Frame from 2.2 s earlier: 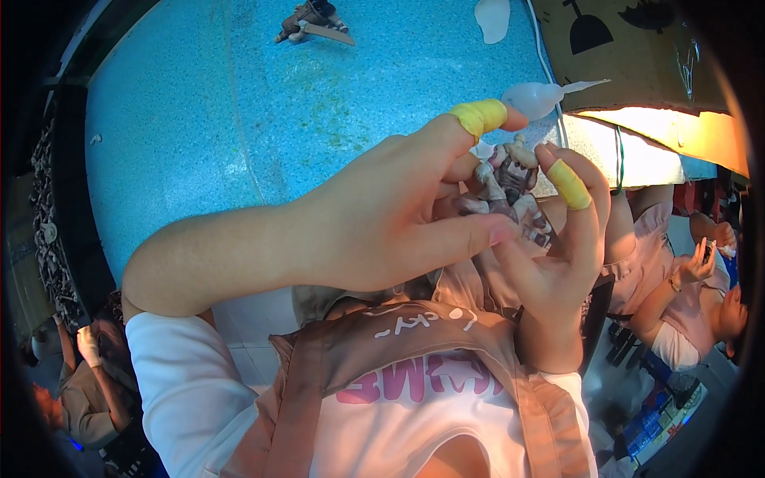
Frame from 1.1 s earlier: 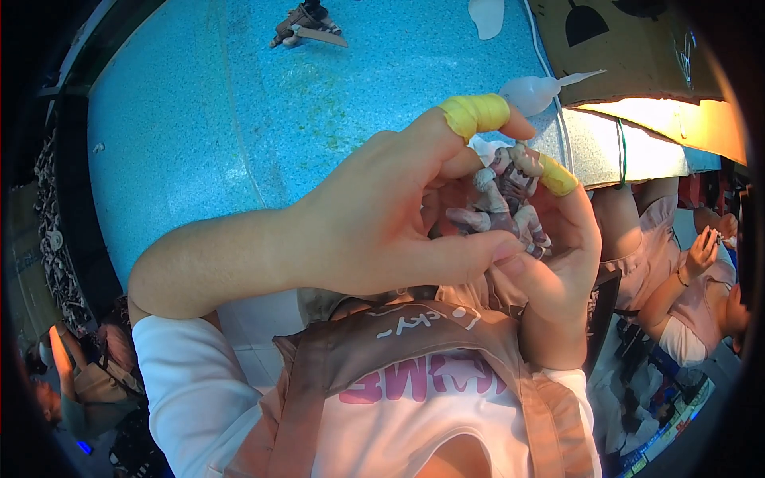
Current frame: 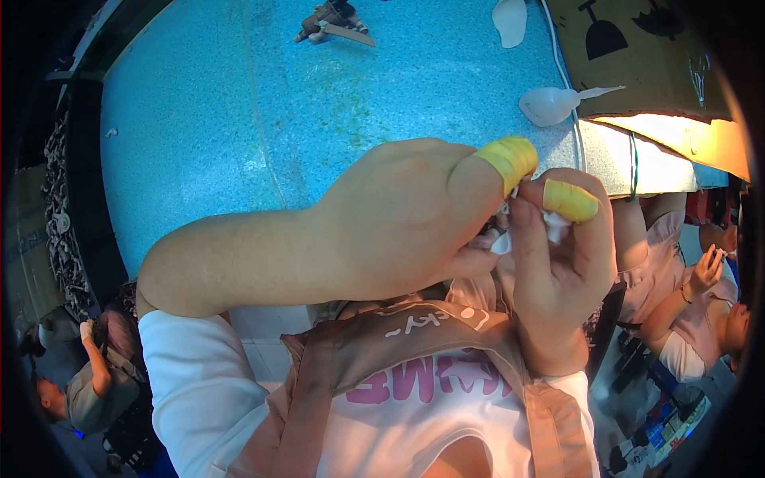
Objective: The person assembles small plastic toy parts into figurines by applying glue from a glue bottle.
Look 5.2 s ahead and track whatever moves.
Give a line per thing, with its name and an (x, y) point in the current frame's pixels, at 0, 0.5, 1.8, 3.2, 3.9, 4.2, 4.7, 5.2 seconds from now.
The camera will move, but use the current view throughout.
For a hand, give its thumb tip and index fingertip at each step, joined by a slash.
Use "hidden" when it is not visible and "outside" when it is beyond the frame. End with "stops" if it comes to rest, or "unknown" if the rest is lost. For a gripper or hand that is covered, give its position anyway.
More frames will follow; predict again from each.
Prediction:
grey and brown toy figurine: (502, 217) (514, 182) (539, 206) (575, 266) hidden hidden hidden hidden
grey and brown toy figurine: (331, 22) (331, 22) (331, 22) (331, 22) (411, 3) (486, 86) (499, 140) (494, 141)
translucent glue bottle with long nozzle: (549, 105) (549, 105) (549, 105) (549, 105) (549, 105) (593, 159) (618, 273) (593, 288)
small crumpled white tissue: (547, 227) (551, 223) hidden (446, 167) stops
left hand: (478, 239)/(523, 157) (454, 251)/(520, 186) (514, 279)/(543, 132) (482, 140)/(478, 26) (412, 13)/outside (485, 92)/(479, 44) (502, 176)/(514, 112) (488, 172)/(503, 116)
right hand: (509, 207)/(534, 189) (514, 203)/(542, 168) (457, 165)/(482, 133) (607, 285)/(605, 274) (545, 149)/(569, 119) (559, 162)/(582, 134) (601, 291)/(644, 228) (573, 345)/(617, 298)

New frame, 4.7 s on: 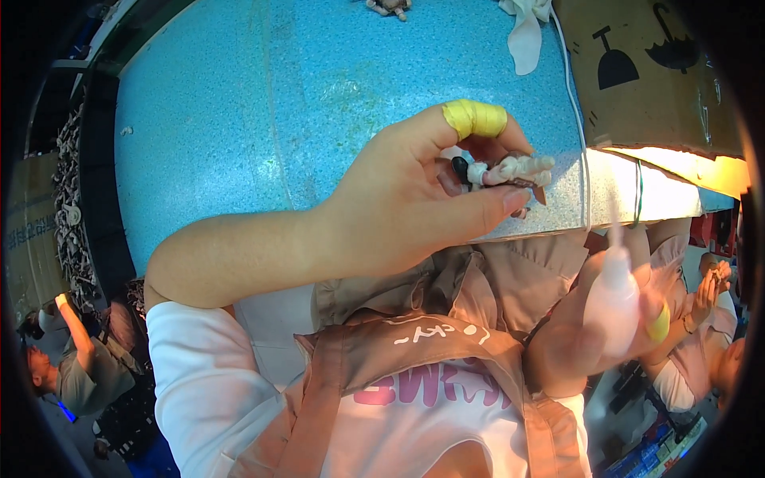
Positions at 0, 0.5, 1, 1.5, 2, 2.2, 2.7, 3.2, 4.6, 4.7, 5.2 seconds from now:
grey and brown toy figurine: (504, 174) (501, 173) (500, 175) (496, 170) (494, 165) (498, 163) (493, 153) (450, 142) (493, 169) (494, 167) (505, 207)
translucent glue bottle with long nozzle: (611, 305) (585, 319) (584, 317) (577, 311) (590, 301) (599, 307) (613, 298) (543, 138) (550, 141) stops
left hand: (505, 207)/(522, 145) (493, 201)/(511, 148) (491, 203)/(510, 151) (493, 199)/(508, 144) (495, 200)/(507, 139) (497, 197)/(511, 138) (497, 189)/(507, 123) (461, 165)/(460, 92) (499, 181)/(499, 141) (502, 181)/(505, 145) (517, 226)/(523, 186)
right hand: (593, 321)/(642, 261) (563, 370)/(609, 329) (567, 363)/(612, 332) (570, 335)/(606, 314) (585, 341)/(615, 306) (588, 339)/(620, 303) (616, 336)/(647, 270) (527, 151)/(558, 130) (642, 216)/(636, 202) (618, 220)/(622, 199) (601, 235)/(607, 212)

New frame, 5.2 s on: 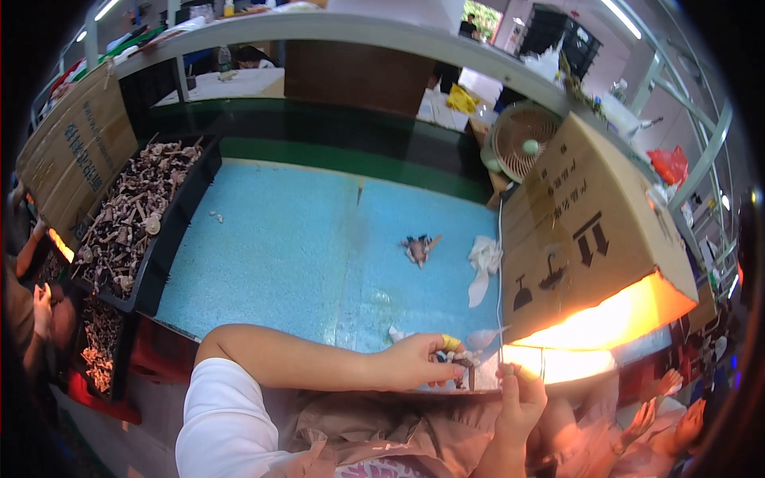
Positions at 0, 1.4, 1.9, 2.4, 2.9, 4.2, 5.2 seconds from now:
small crumpled white tissue: (399, 337) (399, 337) (399, 337) (399, 337) (399, 337) (399, 337) (506, 360)
small beige toy arm piece: hidden (470, 370) (466, 384) (458, 381) (476, 360) (457, 349) (461, 365)
left hand: (460, 370)/(465, 356) (445, 381)/(456, 362) (446, 379)/(467, 358) (448, 380)/(459, 361) (456, 389)/(472, 350) (464, 357)/(478, 348) (450, 372)/(472, 339)
right hand: (508, 374)/(513, 363) (465, 380)/(477, 368) (467, 384)/(476, 373) (462, 380)/(472, 370) (454, 393)/(484, 352) (471, 372)/(491, 350) (510, 367)/(514, 357)

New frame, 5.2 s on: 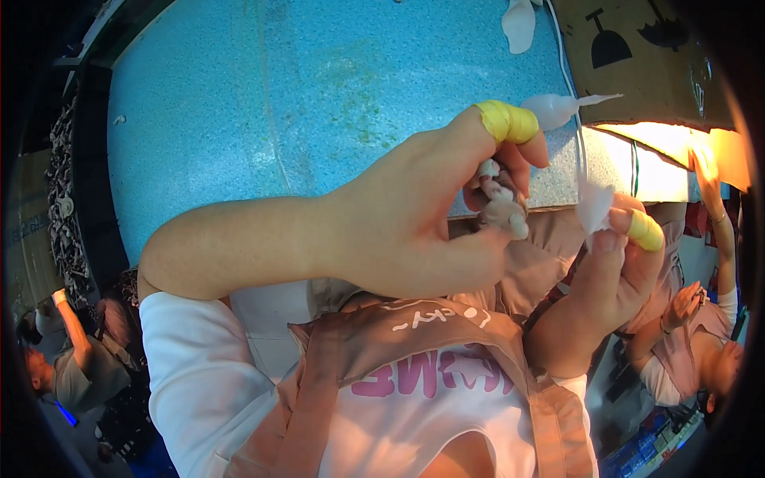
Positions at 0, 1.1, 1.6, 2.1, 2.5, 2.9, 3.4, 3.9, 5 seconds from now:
grey and brown toy figurine: (500, 201) (484, 207) (480, 180) (576, 293) hidden hidden hidden hidden hidden
grey and brown toy figurine: outside outside outside outside outside (461, 58) (490, 173) (482, 176) (480, 177)
translucent glue bottle with long nozzle: (550, 111) (550, 111) (550, 111) (550, 111) (550, 111) (556, 142) (620, 269) (558, 324) (558, 314)
small crumpled white tissue: (594, 208) (509, 232) (483, 192) (463, 165) stops
small beige toy arm piece: (507, 217) (491, 228) (469, 167) hidden hidden hidden hidden hidden hidden
left hand: (483, 229)/(529, 156) (463, 243)/(528, 149) (470, 207)/(508, 167) (425, 49)/outside (373, 15)/outside (437, 26)/(455, 15) (499, 206)/(505, 158) (490, 204)/(500, 153) (485, 199)/(500, 147)
right hand: (598, 224)/(609, 205) (509, 242)/(514, 229) (530, 202)/(534, 159) (606, 308)/(608, 300) (567, 237)/(588, 203) (534, 151)/(559, 125) (633, 300)/(617, 222) (541, 340)/(582, 314) (548, 339)/(587, 306)

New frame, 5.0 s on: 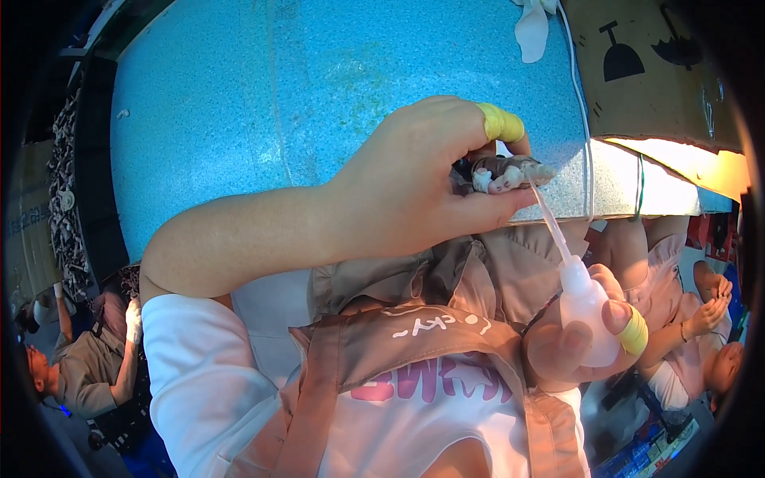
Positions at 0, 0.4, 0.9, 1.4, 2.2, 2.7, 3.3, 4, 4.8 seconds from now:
grey and brown toy figurine: (502, 176) (503, 170) (499, 170) (506, 155) (478, 137) (469, 135) (510, 161) (528, 210) (524, 207)
translucent glue bottle with long nozzle: (587, 314) (602, 316) (599, 314) (626, 293) (560, 118) stops
left hand: (505, 200)/(521, 145) (506, 197)/(516, 150) (504, 199)/(513, 152) (514, 192)/(515, 149) (460, 154)/(475, 130) (457, 147)/(465, 133) (499, 177)/(503, 163) (508, 234)/(529, 208) (509, 230)/(518, 213)
right hand: (570, 344)/(608, 309) (587, 344)/(624, 309) (578, 349)/(620, 312) (634, 303)/(659, 257) (638, 141)/(656, 136) (592, 66)/(593, 62) (635, 118)/(634, 110) (577, 237)/(587, 209) (579, 226)/(600, 209)

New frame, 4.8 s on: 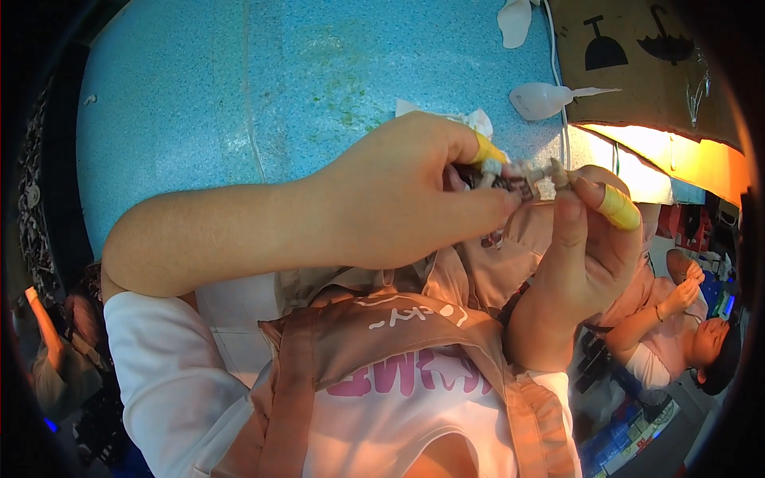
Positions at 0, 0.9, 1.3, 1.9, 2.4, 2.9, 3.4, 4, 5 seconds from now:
grey and brown toy figurine: (507, 182) (498, 198) (511, 205) (499, 206) (503, 178) (509, 188) (508, 190) (491, 197) (464, 213)
small crumpled white tissue: (447, 118) (447, 118) (447, 118) (447, 118) (447, 118) (447, 118) (447, 118) (447, 118) (504, 191)
small beige toy arm piece: (558, 176) (532, 215) (526, 223) (501, 220) (526, 177) (525, 160) (524, 164) (503, 204) hidden
left hand: (489, 207)/(496, 192) (489, 228)/(513, 187) (485, 225)/(530, 169) (458, 215)/(516, 167) (491, 211)/(506, 153) (513, 207)/(509, 155) (519, 209)/(516, 154) (487, 230)/(523, 126) (464, 216)/(538, 124)
right hand: (563, 201)/(584, 183) (518, 244)/(550, 249) (526, 219)/(544, 199) (505, 215)/(532, 200) (523, 203)/(539, 180) (488, 241)/(539, 155) (476, 242)/(541, 154) (488, 222)/(523, 181) (499, 221)/(508, 198)

